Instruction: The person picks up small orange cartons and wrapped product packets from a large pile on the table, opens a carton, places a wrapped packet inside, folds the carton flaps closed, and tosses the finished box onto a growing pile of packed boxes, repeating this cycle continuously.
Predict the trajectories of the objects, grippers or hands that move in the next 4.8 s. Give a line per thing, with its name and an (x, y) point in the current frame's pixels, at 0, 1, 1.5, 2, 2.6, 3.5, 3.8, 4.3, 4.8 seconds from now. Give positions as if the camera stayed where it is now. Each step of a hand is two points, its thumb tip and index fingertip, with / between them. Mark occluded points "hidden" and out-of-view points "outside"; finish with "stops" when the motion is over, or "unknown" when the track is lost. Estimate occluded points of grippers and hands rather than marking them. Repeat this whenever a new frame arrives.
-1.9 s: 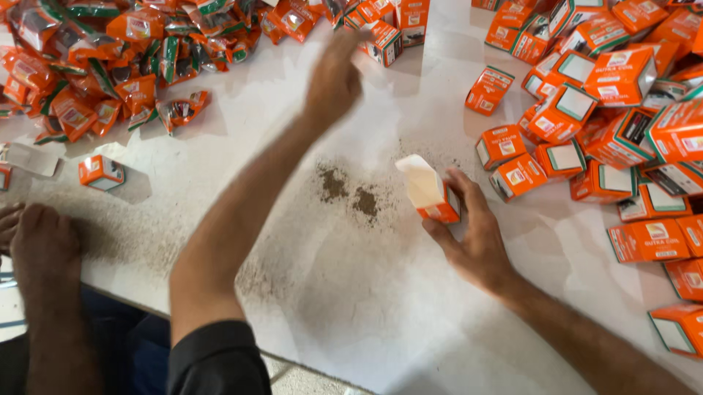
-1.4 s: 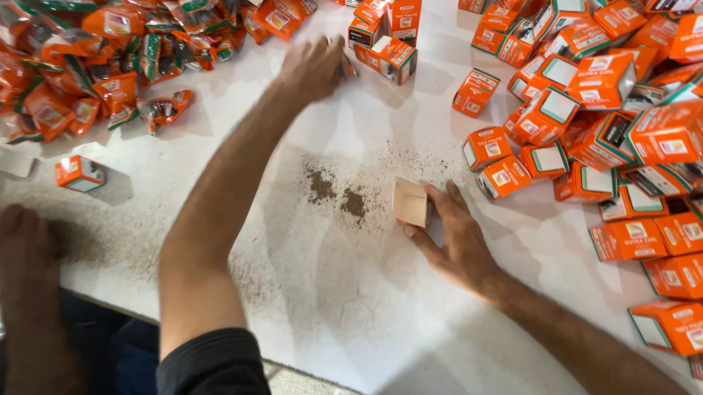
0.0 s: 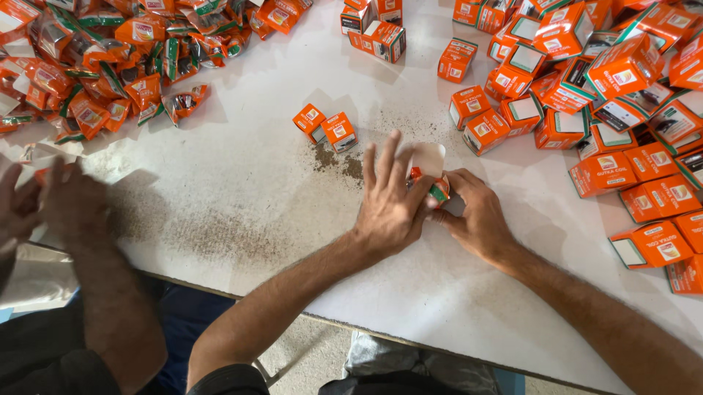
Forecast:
small orange carton: (427, 178) (426, 186) (423, 190) (429, 195) (427, 191) hidden hidden hidden hidden
small orange carton: (381, 41) (381, 41) (381, 41) (381, 41) (381, 41) (388, 60) (391, 181) (392, 182) (374, 159)
left hand: (436, 199)/(432, 178) (422, 195)/(426, 170) (427, 190)/(423, 185) (426, 210)/(431, 185) (422, 221)/(428, 201) (404, 73)/(386, 38) (414, 220)/(406, 169) outside (281, 54)/(259, 27)
right hand: (424, 214)/(433, 181) (431, 214)/(429, 176) (430, 212)/(435, 196) (432, 211)/(447, 189) (433, 214)/(438, 202) (442, 190)/(449, 154) (425, 168)/(404, 164) (409, 237)/(414, 192) (393, 236)/(396, 191)

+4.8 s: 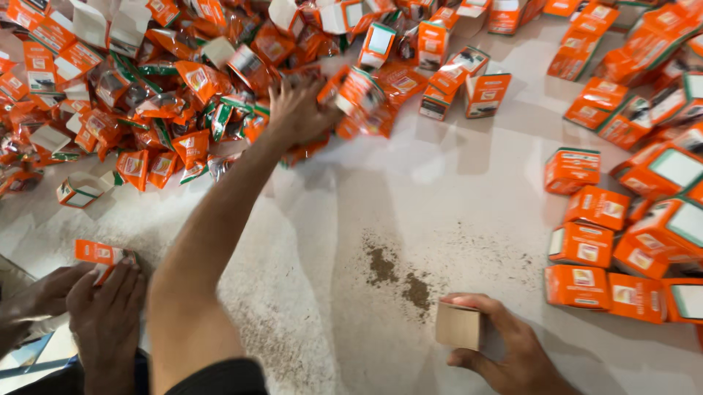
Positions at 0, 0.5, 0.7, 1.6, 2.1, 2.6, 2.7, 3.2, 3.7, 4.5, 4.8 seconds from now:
small orange carton: (460, 326) (453, 340) (455, 331) (463, 316) (510, 348) (521, 367) (521, 368) (520, 367) (545, 381) (539, 369) (535, 368)
small orange carton: hidden hidden hidden (369, 182) (411, 173) (375, 175) (364, 165) stops
orange and green wrapped packet: hidden hidden hidden (410, 210) (410, 210) (410, 210) (418, 205) (475, 253) (487, 320) outside outside
left hand: (343, 111)/(323, 78) outside (532, 29)/outside (362, 154)/(368, 135) (416, 249)/(430, 207) (395, 210)/(432, 191) (374, 211)/(431, 180) (442, 237)/(469, 213) (457, 285)/(477, 257) (531, 383)/(542, 366) (527, 356)/(513, 315)
right hand: (450, 360)/(460, 305) (453, 354)/(445, 319) (455, 360)/(443, 330) (441, 330)/(452, 274) (491, 356)/(507, 310) (501, 375)/(518, 321) (500, 376)/(518, 322) (498, 377)/(518, 323) outside/(548, 351) outside/(552, 361) (529, 394)/(564, 346)

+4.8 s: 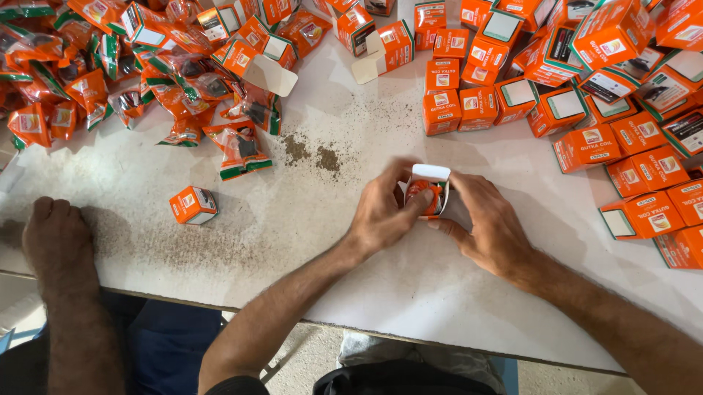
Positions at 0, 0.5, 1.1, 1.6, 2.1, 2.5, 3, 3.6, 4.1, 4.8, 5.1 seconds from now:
small orange carton: (426, 193) (426, 196) (429, 204) (437, 200) (547, 90) stops
small orange carton: (390, 48) (390, 48) (390, 48) (390, 48) (395, 50) (422, 196) (426, 196) (430, 198) (426, 191) (428, 201) (428, 202)
orange and green wrapped packet: (239, 149) (239, 149) (239, 149) (239, 149) (239, 149) (239, 149) (355, 198) (430, 204) (427, 200) hidden hidden
left hand: (425, 193)/(413, 169) (407, 187)/(419, 187) (425, 226)/(433, 200) (423, 229)/(420, 223) (398, 63)/(401, 30) (326, 165)/(333, 141) (358, 209)/(353, 194) (434, 221)/(438, 206) (423, 187)/(419, 184) (429, 225)/(435, 190) (430, 223)/(430, 206)
right hand: (433, 224)/(450, 177) (441, 222)/(434, 187) (435, 222)/(454, 190) (448, 228)/(446, 217) (451, 201)/(472, 146) (433, 226)/(440, 180) (431, 224)/(439, 185) (431, 232)/(440, 191) (434, 226)/(438, 184) (438, 223)/(447, 195) (432, 222)/(440, 197)

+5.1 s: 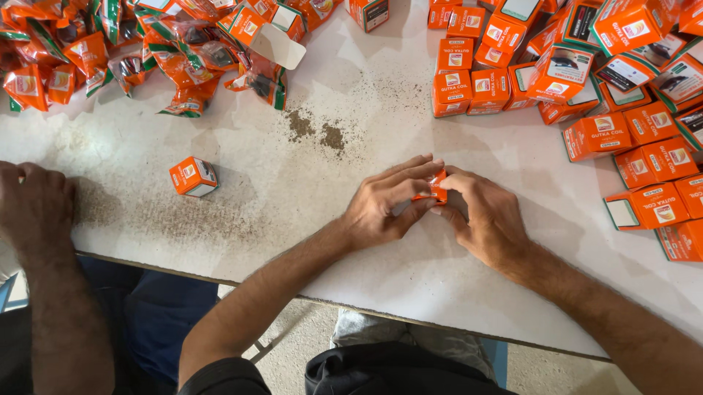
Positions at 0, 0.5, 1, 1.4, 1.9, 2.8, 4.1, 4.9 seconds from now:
small orange carton: (432, 187) (502, 103) (526, 44) stops
small orange carton: (258, 32) (258, 32) (429, 199) (427, 182) (436, 172) (426, 177) (492, 123) outside
orange and green wrapped packet: (260, 80) (260, 80) (260, 80) (298, 107) (436, 189) (422, 180) hidden hidden
left hand: (433, 208)/(434, 191) (343, 115)/(332, 90) (408, 187)/(431, 165) (292, 114)/(309, 96) (423, 204)/(438, 189) (404, 175)/(430, 169) (367, 177)/(354, 168) outside
right hand: (435, 207)/(445, 181) (494, 135)/(528, 99) (431, 211)/(429, 158) (429, 209)/(439, 163) (438, 211)/(444, 170) (440, 207)/(433, 173) (490, 153)/(494, 137) (452, 173)/(465, 120)

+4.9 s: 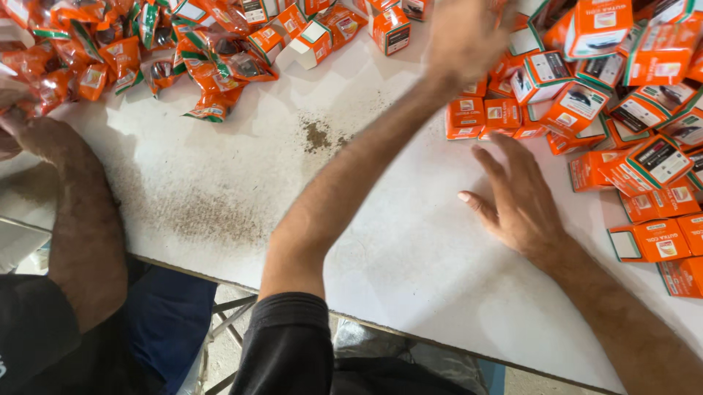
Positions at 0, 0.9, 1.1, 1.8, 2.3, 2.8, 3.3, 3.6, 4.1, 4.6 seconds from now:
small orange carton: (311, 44) (453, 181) (449, 183) (447, 191) (441, 186) (439, 190) (436, 190) (435, 192) (439, 200) (501, 145)
orange and green wrapped packet: (344, 25) (346, 27) (352, 50) (450, 193) (443, 193) (437, 194) (435, 196) (436, 201) hidden hidden
left hand: (516, 7)/(501, 2) (334, 49)/(346, 13) (342, 67)/(352, 42) (437, 216)/(449, 185) (436, 200)/(431, 164) (444, 191)/(430, 159) (418, 198)/(437, 188) (431, 183)/(439, 172) (436, 217)/(439, 202) (388, 175)/(383, 137)
right hand: (461, 195)/(477, 146) (439, 209)/(460, 159) (438, 211)/(458, 166) (433, 225)/(444, 184) (436, 221)/(447, 185) (434, 223)/(455, 182) (442, 219)/(443, 189) (439, 221)/(445, 189) (437, 217)/(456, 189) (494, 173)/(510, 149)

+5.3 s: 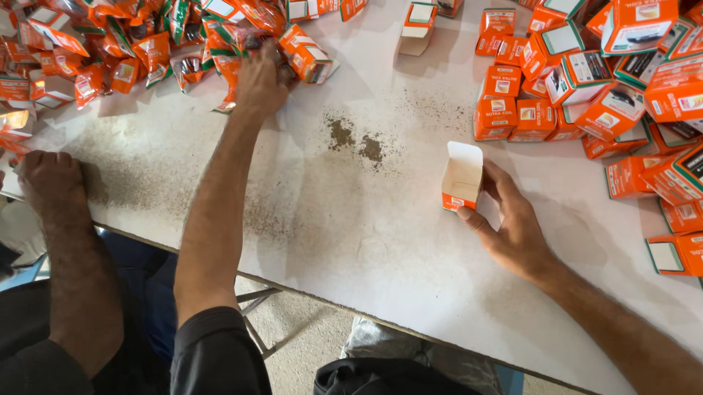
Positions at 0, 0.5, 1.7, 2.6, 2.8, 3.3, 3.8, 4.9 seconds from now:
small orange carton: (461, 180) (461, 193) (457, 191) (460, 204) (455, 195) (627, 85) stops
small orange carton: (306, 55) (306, 55) (306, 55) (306, 55) (306, 55) (438, 123) (459, 183) (470, 192)
orange and green wrapped packet: (277, 68) (399, 162) (457, 199) hidden hidden hidden hidden hidden
orange and green wrapped packet: (252, 77) (252, 77) (252, 77) (252, 77) (252, 77) (252, 77) (255, 74) (473, 203)
orange and green wrapped packet: (230, 101) (230, 101) (230, 101) (230, 101) (230, 101) (230, 101) (226, 102) (298, 137)
left hand: (281, 66)/(267, 31) (392, 178)/(399, 154) (437, 187)/(467, 182) (456, 231)/(463, 211) (444, 235)/(463, 208) (412, 118)/(431, 102) (268, 91)/(257, 55) (460, 222)/(468, 187)
right hand: (459, 214)/(479, 161) (459, 219)/(474, 182) (465, 223)/(462, 195) (465, 221)/(470, 201) (463, 218)/(470, 208) (463, 204)/(493, 154) (456, 209)/(483, 156) (461, 223)/(468, 186)

